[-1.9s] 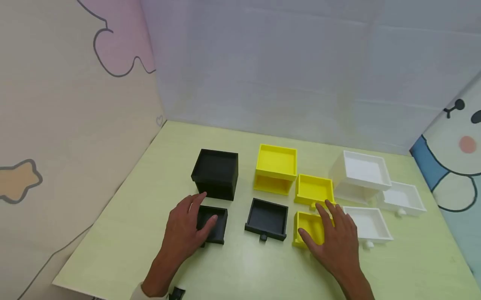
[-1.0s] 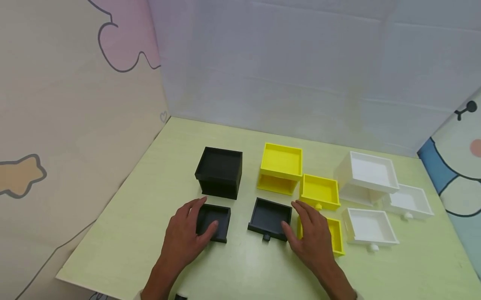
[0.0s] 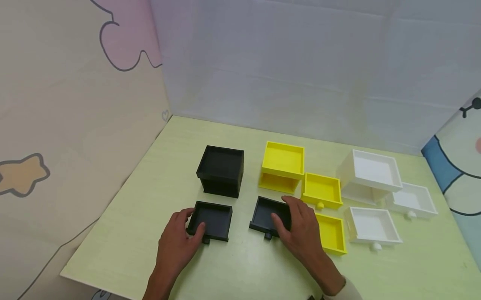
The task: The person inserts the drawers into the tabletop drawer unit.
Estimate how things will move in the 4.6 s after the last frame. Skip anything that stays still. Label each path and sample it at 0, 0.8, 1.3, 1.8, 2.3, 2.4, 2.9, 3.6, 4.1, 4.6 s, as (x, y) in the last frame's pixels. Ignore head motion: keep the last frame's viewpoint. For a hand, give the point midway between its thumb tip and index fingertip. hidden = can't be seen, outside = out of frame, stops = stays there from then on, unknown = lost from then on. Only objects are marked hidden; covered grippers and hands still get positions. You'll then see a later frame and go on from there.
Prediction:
left hand: (198, 217) (192, 226) (189, 227) (188, 236) (197, 247) (198, 246) (208, 247) (208, 242) (207, 242) (203, 239)
right hand: (275, 207) (272, 198) (263, 192) (253, 186) (246, 181) (244, 180) (234, 179) (234, 175) (233, 169) (233, 167)

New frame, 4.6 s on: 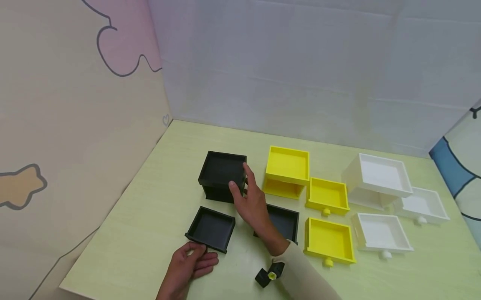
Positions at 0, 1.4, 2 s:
black drawer with knob: (211, 230) (215, 226) (217, 218)
left hand: (206, 248) (210, 244) (213, 234)

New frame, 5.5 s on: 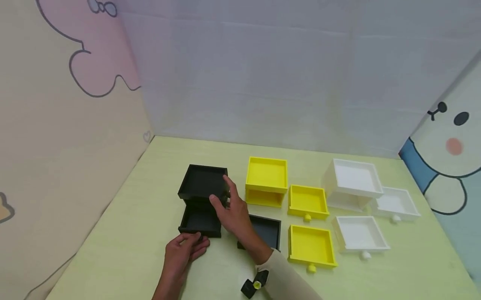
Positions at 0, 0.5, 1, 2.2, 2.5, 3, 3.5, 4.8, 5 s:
left hand: (200, 236) (199, 234) (199, 234) (196, 235) (197, 233) (197, 233) (202, 231) (203, 224) (202, 223)

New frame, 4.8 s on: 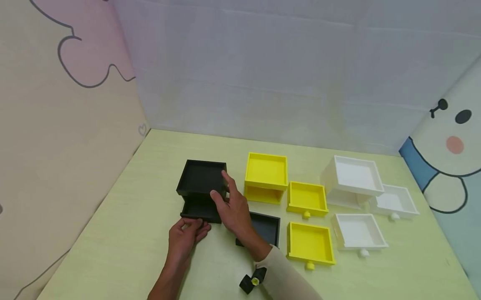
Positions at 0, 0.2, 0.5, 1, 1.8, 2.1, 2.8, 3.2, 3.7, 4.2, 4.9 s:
left hand: (200, 221) (200, 221) (201, 220) (201, 219) (200, 216) (200, 216) (201, 214) (202, 212) (201, 209) (200, 212) (208, 223)

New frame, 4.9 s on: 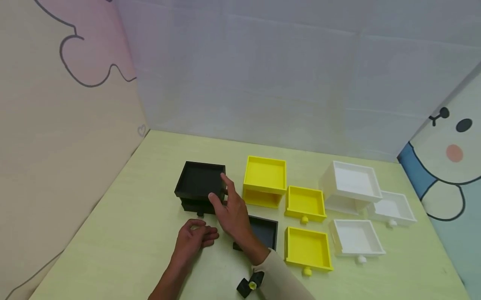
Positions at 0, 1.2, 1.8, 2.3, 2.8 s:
left hand: (205, 225) (240, 264) (246, 262) (248, 259) (255, 258)
right hand: (215, 184) (235, 173) (281, 163) (297, 163) (295, 164)

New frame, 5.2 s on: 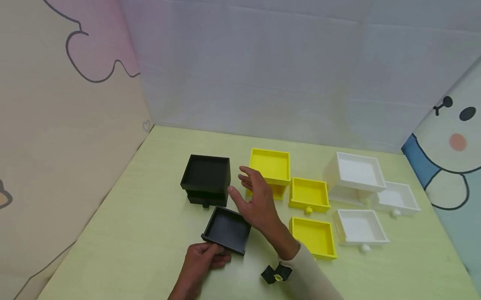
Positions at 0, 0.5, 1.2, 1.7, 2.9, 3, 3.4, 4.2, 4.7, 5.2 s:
black drawer with knob: (228, 230) (216, 229) (217, 232) (216, 232) (214, 228) (212, 228) (209, 225) (202, 209) stops
left hand: (224, 248) (212, 248) (212, 250) (211, 250) (210, 246) (211, 245) (208, 243) (199, 228) stops
right hand: (233, 179) (229, 179) (222, 175) stops

